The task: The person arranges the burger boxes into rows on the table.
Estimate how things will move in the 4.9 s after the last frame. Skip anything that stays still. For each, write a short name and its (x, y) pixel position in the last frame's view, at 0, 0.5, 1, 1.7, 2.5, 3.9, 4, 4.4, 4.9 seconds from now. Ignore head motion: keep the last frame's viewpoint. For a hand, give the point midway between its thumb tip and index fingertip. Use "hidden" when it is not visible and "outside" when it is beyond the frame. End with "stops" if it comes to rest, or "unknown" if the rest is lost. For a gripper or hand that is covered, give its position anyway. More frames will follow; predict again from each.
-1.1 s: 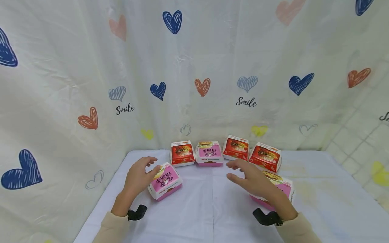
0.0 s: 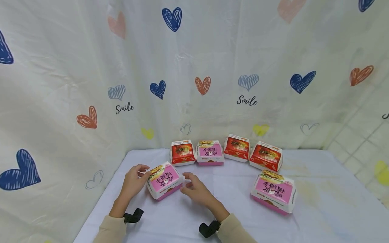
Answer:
pink and white burger box: (164, 181) (164, 181) (165, 183) (169, 187) (174, 188) stops
left hand: (154, 171) (156, 172) (159, 175) (165, 177) (171, 176) (175, 181) stops
right hand: (186, 183) (183, 184) (184, 186) (189, 186) (193, 182) stops

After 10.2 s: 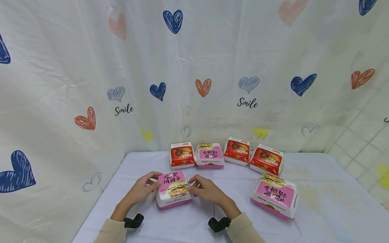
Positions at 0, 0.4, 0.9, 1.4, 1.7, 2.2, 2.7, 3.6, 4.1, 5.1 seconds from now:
left hand: (167, 180) (167, 177) (169, 178) (171, 181) (171, 181) (171, 182) (168, 178) (162, 166) (167, 157) (178, 154)
right hand: (193, 188) (193, 188) (192, 186) (192, 187) (192, 187) (192, 187) (195, 183) (204, 170) (198, 158) (194, 155)

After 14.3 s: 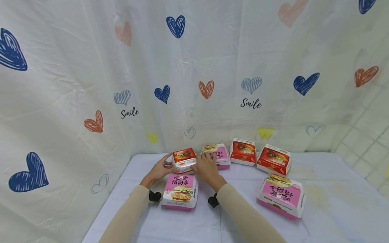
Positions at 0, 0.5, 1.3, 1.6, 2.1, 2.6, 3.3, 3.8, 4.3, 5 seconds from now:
left hand: (180, 161) (180, 160) (180, 160) (180, 159) (180, 159) (177, 159) (188, 149) (218, 149) (219, 159) (218, 163)
right hand: (199, 163) (200, 163) (199, 162) (199, 162) (199, 162) (202, 163) (228, 159) (232, 159) (232, 160) (232, 162)

